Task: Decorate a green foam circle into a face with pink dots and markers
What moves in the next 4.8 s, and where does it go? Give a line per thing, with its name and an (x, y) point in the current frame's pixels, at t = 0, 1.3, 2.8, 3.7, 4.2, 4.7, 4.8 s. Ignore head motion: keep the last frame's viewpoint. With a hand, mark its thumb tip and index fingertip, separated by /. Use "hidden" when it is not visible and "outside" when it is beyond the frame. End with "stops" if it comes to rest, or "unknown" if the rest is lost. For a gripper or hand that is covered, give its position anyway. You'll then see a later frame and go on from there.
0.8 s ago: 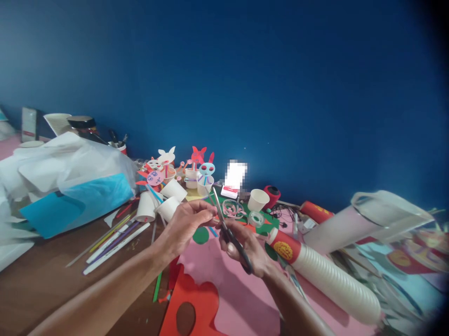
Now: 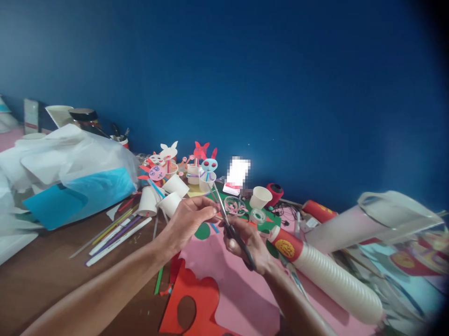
black-handled scissors: (229, 228) (231, 229) (269, 299) stops
small pink foam dot: (218, 216) (214, 211) (224, 216) (228, 221) (225, 220) hidden hidden
left hand: (218, 209)/(218, 209) (215, 209)/(215, 211) (226, 213)/(223, 219) (225, 220)/(231, 219) (226, 217)/(226, 219) (216, 204)/(217, 208) (216, 205)/(217, 209)
right hand: (227, 243)/(220, 226) (229, 242)/(223, 229) (256, 224)/(247, 225) (233, 216)/(232, 224) (229, 219)/(227, 225) (241, 248)/(238, 254) (242, 247)/(240, 253)

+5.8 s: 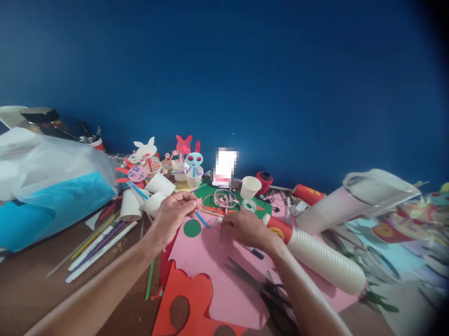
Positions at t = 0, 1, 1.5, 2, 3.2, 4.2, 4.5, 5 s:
green foam circle: (192, 228) (192, 228) (194, 232) (215, 219) (220, 215) (197, 258) stops
left hand: (200, 203)/(198, 203) (195, 218)/(197, 219) (191, 235)/(194, 226) (215, 210)/(214, 211) (220, 213)/(222, 212) (204, 240)/(207, 244) (203, 219)/(212, 227) (202, 216)/(203, 223)
right hand: (227, 226)/(222, 231) (216, 214)/(215, 218) (215, 219)/(214, 222) (224, 209)/(222, 209) (226, 209)/(227, 215) (224, 212)/(219, 213) (219, 224)/(211, 225) (227, 217)/(226, 221)

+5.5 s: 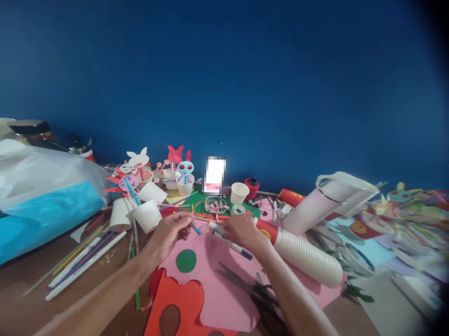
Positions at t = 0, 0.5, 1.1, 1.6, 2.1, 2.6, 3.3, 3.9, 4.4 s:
white glue stick: (217, 228) (203, 207) (197, 204) (197, 206) (196, 206) (194, 207) (232, 202) (215, 210) (216, 212)
small pink foam dot: hidden hidden hidden hidden hidden hidden (209, 213) (201, 209) (202, 207)
left hand: (193, 219)/(193, 221) (209, 214)/(212, 215) (200, 205)/(206, 203) (198, 206)/(205, 202) (199, 206)/(204, 206) (197, 205)/(203, 204) (201, 207)/(205, 211) (198, 206)/(203, 208) (193, 204)/(204, 205)
right hand: (225, 230)/(230, 231) (214, 218)/(214, 220) (214, 207)/(205, 227) (213, 208)/(203, 228) (214, 206)/(205, 232) (212, 210)/(203, 230) (235, 201)/(233, 197) (216, 218)/(214, 207) (215, 218)/(212, 208)

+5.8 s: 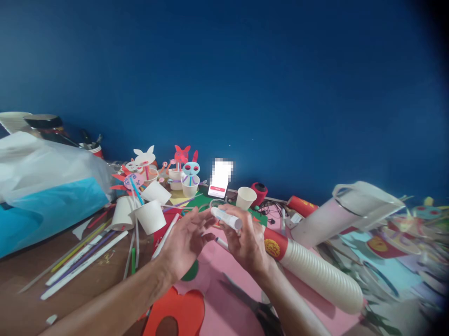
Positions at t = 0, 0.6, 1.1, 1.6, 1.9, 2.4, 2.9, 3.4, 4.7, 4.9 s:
small pink foam dot: (210, 212) (208, 212) (210, 212) (213, 215) (216, 214) (211, 217) (207, 215) (205, 221) (206, 214) (205, 215)
left hand: (199, 208)/(211, 209) (199, 206)/(212, 211) (201, 209)/(213, 211) (205, 214)/(216, 214) (208, 216)/(217, 216) (212, 219)/(216, 220) (206, 220)/(212, 215) (208, 224)/(217, 218) (206, 215)/(206, 214) (205, 216)/(204, 215)
right hand: (224, 223)/(223, 210) (221, 224)/(219, 212) (223, 223)/(222, 210) (226, 221)/(225, 209) (228, 219)/(226, 207) (225, 222)/(222, 209) (219, 227)/(216, 215) stops

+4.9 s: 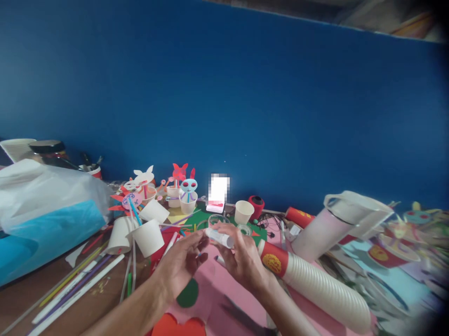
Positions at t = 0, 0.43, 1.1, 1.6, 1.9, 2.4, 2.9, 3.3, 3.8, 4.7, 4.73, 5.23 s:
white glue stick: (220, 237) (228, 226) (220, 216) (200, 228) (200, 225) (199, 228) (197, 227) (199, 231) (199, 230) (191, 247) (192, 247) (185, 249)
left hand: (204, 233)/(203, 233) (200, 229)/(200, 227) (205, 228)/(208, 231) (202, 233)/(206, 237) (200, 232)/(204, 237) (198, 231)/(203, 232) (198, 231)/(203, 237) (198, 234)/(203, 237) (200, 233)/(205, 238) (183, 253)/(187, 256) (179, 251)/(183, 254) (171, 255)/(173, 259)
right hand: (220, 244)/(215, 232) (229, 233)/(227, 225) (226, 222)/(227, 224) (223, 223)/(221, 235) (219, 225)/(203, 249) (205, 243)/(207, 248) (209, 238)/(200, 248) (201, 245)/(207, 248) (204, 241)/(205, 250) (192, 258)/(192, 255) (193, 258)/(192, 255) (187, 256)/(189, 254)

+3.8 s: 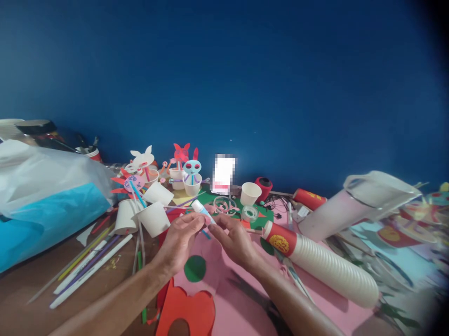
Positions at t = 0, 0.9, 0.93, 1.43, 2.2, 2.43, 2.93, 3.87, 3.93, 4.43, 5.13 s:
green foam circle: (195, 268) (195, 268) (195, 268) (195, 268) (195, 268) (198, 267) (194, 268) (229, 217) (231, 212) (232, 217) (234, 217)
white glue stick: (204, 214) (196, 230) (197, 229) (190, 230) (189, 232) (189, 232) (189, 232) hidden hidden hidden hidden
small pink foam dot: hidden hidden hidden hidden (190, 248) (198, 243) (206, 240) (244, 210) (247, 209) (241, 213) (241, 214)
left hand: (205, 217)/(210, 221) (188, 236)/(192, 239) (184, 234)/(188, 237) (176, 238)/(178, 240) (189, 243)/(187, 251) (197, 244)/(196, 250) (196, 239)/(199, 249) (227, 212)/(225, 215) (229, 210)/(226, 212) (233, 215)/(232, 213) (237, 216)/(239, 213)
right hand: (210, 224)/(211, 232) (198, 240)/(197, 236) (198, 239)/(197, 237) (193, 236)/(194, 235) (209, 240)/(203, 242) (208, 245)/(202, 244) (214, 240)/(210, 242) (248, 211)/(245, 216) (251, 211)/(248, 215) (248, 215)/(244, 218) (247, 215)/(245, 218)

